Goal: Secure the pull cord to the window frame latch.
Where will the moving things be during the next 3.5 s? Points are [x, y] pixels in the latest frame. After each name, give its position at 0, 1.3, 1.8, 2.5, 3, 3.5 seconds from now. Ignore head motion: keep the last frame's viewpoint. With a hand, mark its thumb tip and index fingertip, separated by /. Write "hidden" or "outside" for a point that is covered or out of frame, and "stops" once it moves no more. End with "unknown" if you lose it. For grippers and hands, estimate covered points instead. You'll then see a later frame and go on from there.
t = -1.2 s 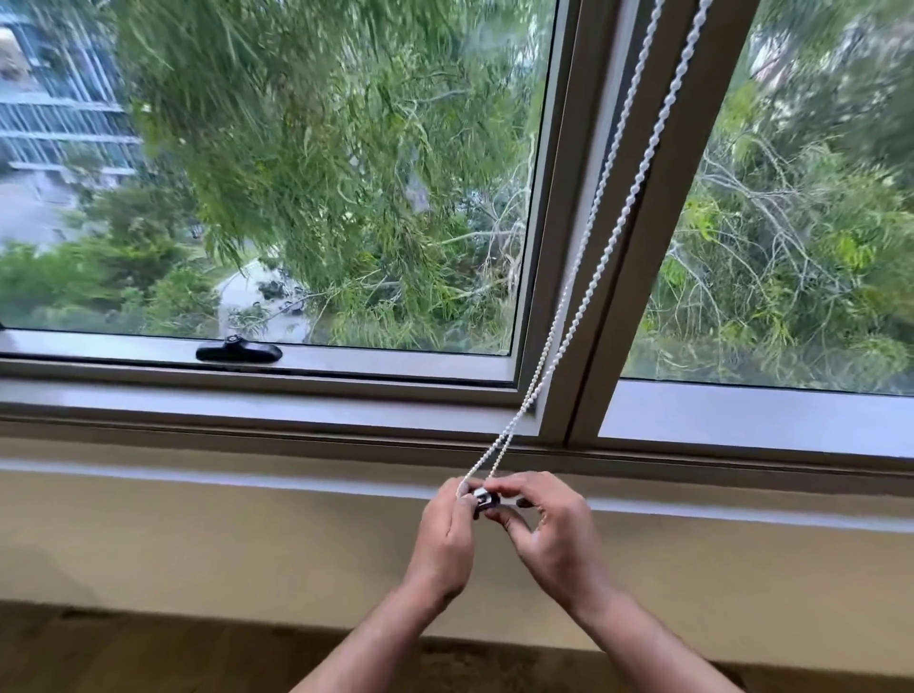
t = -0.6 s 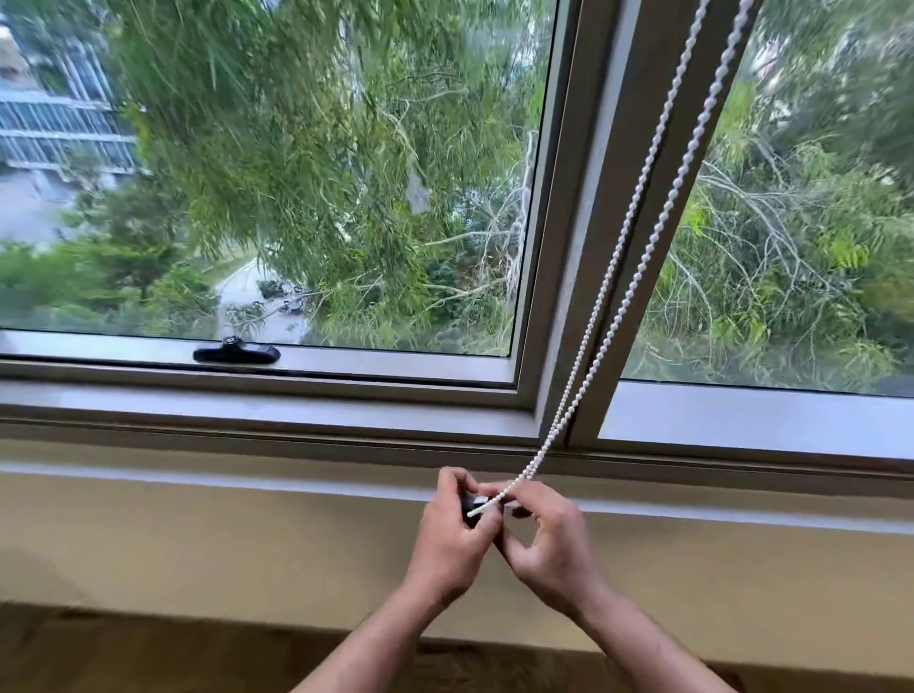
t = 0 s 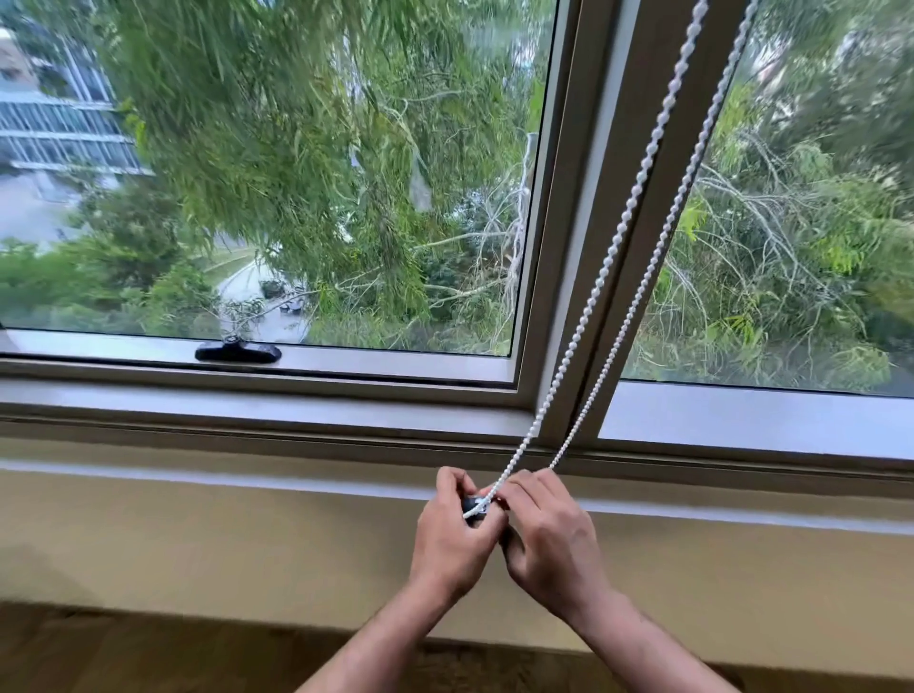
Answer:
white beaded pull cord with black end clip: [626, 272] [568, 262] [564, 256] [560, 254] [559, 246] [553, 247]
left hand: [499, 506]/[473, 498] [501, 515]/[511, 495] [498, 514]/[514, 496] [521, 471]/[530, 476] [533, 466]/[541, 473] [538, 468]/[546, 472]
right hand: [508, 524]/[491, 503] [513, 517]/[501, 491] [518, 509]/[512, 491] [534, 473]/[528, 477] [548, 466]/[542, 475] [554, 469]/[547, 476]

